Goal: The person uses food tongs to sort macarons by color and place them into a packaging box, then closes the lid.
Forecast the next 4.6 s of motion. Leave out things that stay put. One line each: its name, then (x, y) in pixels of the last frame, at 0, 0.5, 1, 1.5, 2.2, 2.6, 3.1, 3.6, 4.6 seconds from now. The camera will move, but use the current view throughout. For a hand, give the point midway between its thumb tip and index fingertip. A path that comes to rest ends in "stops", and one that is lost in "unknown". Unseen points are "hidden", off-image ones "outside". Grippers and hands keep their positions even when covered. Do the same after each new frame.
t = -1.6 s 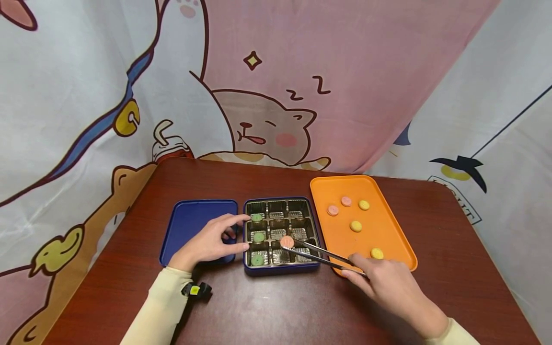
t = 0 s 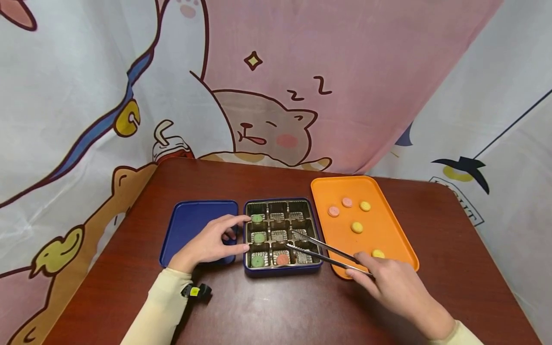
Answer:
metal food tongs: (330, 255) (344, 237) (364, 228) (364, 229) (363, 228) (362, 229) (361, 229) (361, 229) (348, 226)
pink macaron: (334, 211) (334, 211) (334, 211) (334, 211) (334, 211) (334, 210) (332, 210) (333, 209) (316, 207)
right hand: (358, 270) (374, 259) (390, 248) (389, 247) (386, 245) (384, 244) (383, 245) (384, 246) (374, 246)

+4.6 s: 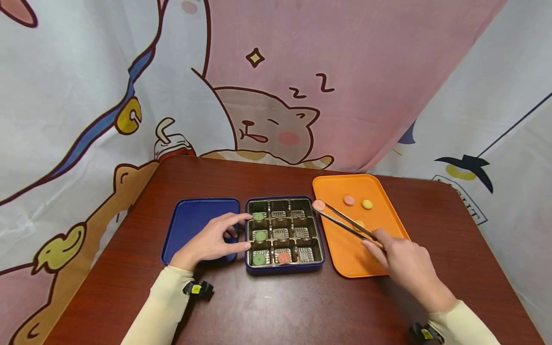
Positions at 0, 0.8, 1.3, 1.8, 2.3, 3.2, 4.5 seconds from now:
metal food tongs: (350, 224) (322, 239) (318, 242) (318, 241) (322, 239) (344, 224) (373, 218)
pink macaron: (318, 205) (288, 223) (280, 233) stops
right hand: (376, 245) (351, 258) (347, 260) (349, 259) (351, 256) (372, 243) (395, 237)

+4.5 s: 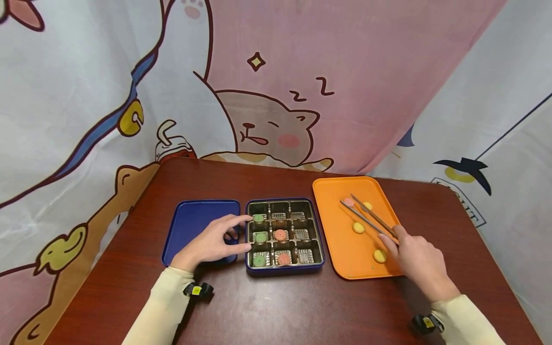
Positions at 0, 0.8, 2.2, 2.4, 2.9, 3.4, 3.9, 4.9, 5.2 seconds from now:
metal food tongs: (373, 219) (373, 220) (373, 221) (374, 220) (368, 217) (349, 220) (325, 226) (315, 225) (316, 224)
pink macaron: (348, 202) (347, 202) (346, 200) (347, 197) (340, 195) (320, 197) (295, 207) (280, 216) (280, 216)
right hand: (395, 239) (394, 242) (394, 238) (395, 237) (390, 236) (373, 240) (352, 245) (341, 242) (342, 243)

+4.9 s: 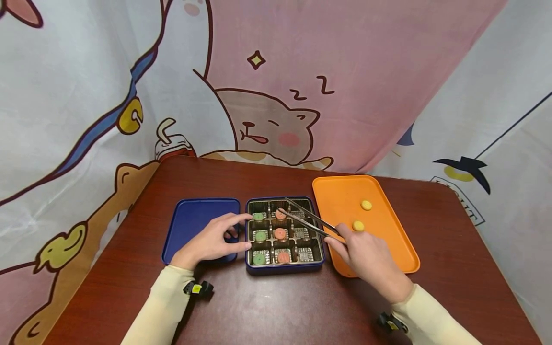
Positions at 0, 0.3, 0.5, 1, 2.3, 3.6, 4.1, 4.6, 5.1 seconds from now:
metal food tongs: (315, 223) (315, 223) (317, 224) (332, 221) (378, 217) (388, 226) stops
right hand: (341, 241) (342, 241) (344, 243) (358, 240) (399, 235) (410, 241) stops

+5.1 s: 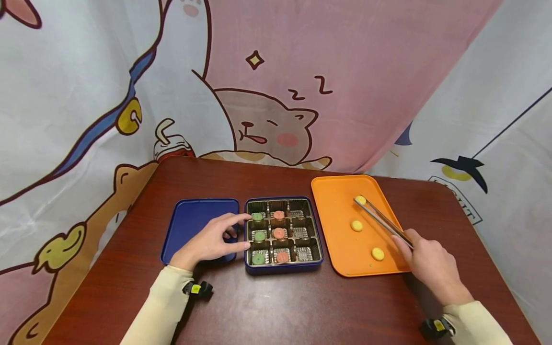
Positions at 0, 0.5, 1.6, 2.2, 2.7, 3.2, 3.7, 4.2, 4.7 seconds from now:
metal food tongs: (385, 222) (367, 227) (345, 255) (344, 260) (350, 257) (367, 246) (377, 243) (387, 243) (387, 244)
yellow macaron: (360, 200) (338, 204) (308, 238) (305, 254) stops
right hand: (406, 238) (389, 244) (374, 276) (374, 278) (377, 273) (395, 268) (402, 262) (410, 263) (412, 263)

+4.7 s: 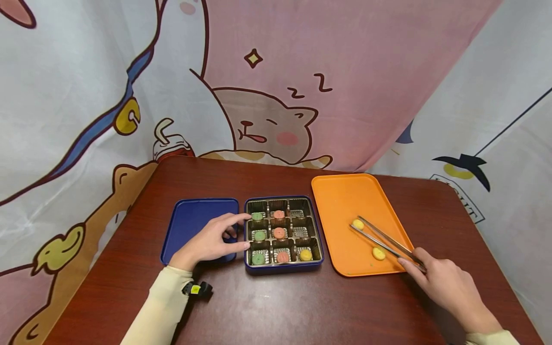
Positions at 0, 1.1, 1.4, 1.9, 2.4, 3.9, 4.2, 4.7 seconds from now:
metal food tongs: (388, 243) (388, 245) (388, 244) (392, 242) (386, 238) (338, 243) (338, 243) (345, 242)
yellow macaron: (357, 224) (356, 223) (357, 222) (361, 218) (354, 215) (304, 224) (302, 233) (302, 233)
right hand: (413, 262) (412, 263) (412, 263) (415, 262) (410, 259) (368, 263) (367, 261) (375, 261)

